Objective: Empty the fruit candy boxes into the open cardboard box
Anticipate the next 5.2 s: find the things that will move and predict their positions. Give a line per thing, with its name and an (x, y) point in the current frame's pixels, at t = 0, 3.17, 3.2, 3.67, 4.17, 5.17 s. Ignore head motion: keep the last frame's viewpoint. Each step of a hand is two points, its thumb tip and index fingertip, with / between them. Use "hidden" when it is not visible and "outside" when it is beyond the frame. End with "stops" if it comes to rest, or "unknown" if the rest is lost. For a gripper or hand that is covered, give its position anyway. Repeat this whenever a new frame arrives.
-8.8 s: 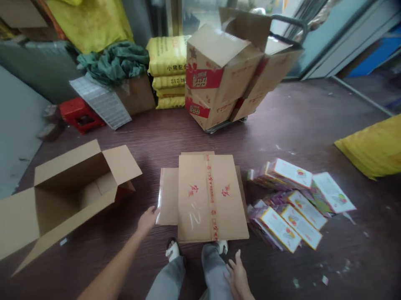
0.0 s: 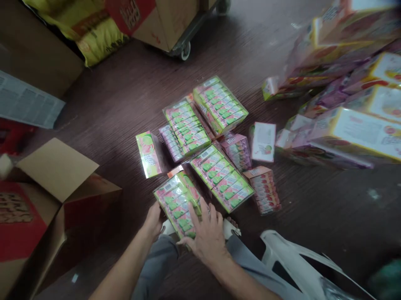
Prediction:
green candy box: (180, 205) (110, 182) (108, 182) (130, 179) (155, 176) (191, 180)
orange-red candy box: (177, 172) (190, 176) (190, 176) (197, 175) (177, 214) hidden
left hand: (166, 197)/(169, 200) (106, 167)/(116, 158) (106, 166)/(117, 159) unknown
right hand: (182, 236)/(189, 203) (189, 194)/(180, 184) (189, 194)/(179, 184) (186, 196)/(181, 188) (161, 207)/(173, 169) (191, 193)/(189, 175)

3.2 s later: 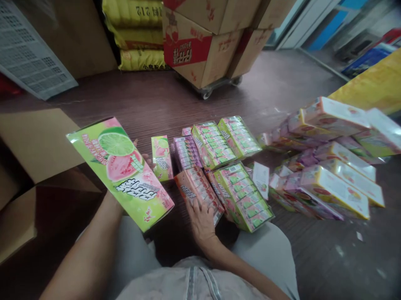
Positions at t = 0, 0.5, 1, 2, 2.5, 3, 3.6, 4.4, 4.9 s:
green candy box: (121, 172) (153, 175) (185, 178) (205, 194) (203, 193) (204, 196) (205, 196) (194, 193) (195, 192)
green candy box: (162, 157) (162, 157) (162, 157) (163, 158) (161, 139) (188, 148) (191, 147) (191, 147) hidden
orange-red candy box: hidden hidden hidden hidden (166, 177) (166, 177) (161, 164) (181, 140) (199, 140)
orange-red candy box: (199, 193) (205, 195) (208, 226) hidden hidden hidden hidden hidden hidden
right hand: (196, 214)/(186, 200) (190, 216)/(185, 207) (196, 213)/(204, 176) (203, 212)/(205, 191) (202, 213)/(204, 192) (201, 215)/(204, 192) (201, 214)/(204, 192) (197, 221)/(202, 193) (203, 221)/(207, 193)

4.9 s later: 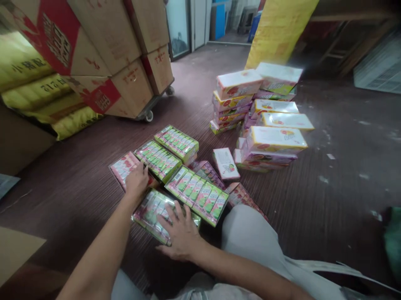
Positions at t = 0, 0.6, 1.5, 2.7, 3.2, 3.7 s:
green candy box: (162, 217) (168, 223) stops
purple candy box: (208, 173) (208, 173) (226, 161) (170, 133) stops
left hand: (145, 168)/(139, 161) (145, 173)/(128, 171) (169, 186)/(149, 176) (167, 187)/(150, 176) (168, 185)/(150, 177) (165, 188)/(148, 178)
right hand: (154, 251)/(157, 216) (171, 241)/(168, 212) (230, 152)/(224, 154) unknown

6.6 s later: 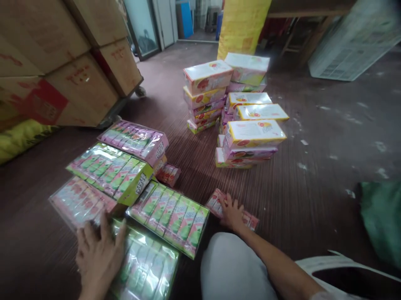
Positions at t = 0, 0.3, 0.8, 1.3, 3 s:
orange-red candy box: (232, 210) (236, 199) (162, 207) (36, 239) (41, 224)
left hand: (118, 218)/(96, 213) (123, 220)/(103, 211) (131, 217)/(113, 207) (47, 278)/(60, 254) (136, 231)/(120, 214)
right hand: (222, 222)/(220, 195) (230, 194)/(233, 171) (149, 150)/(146, 165) (6, 241)/(48, 187) unknown

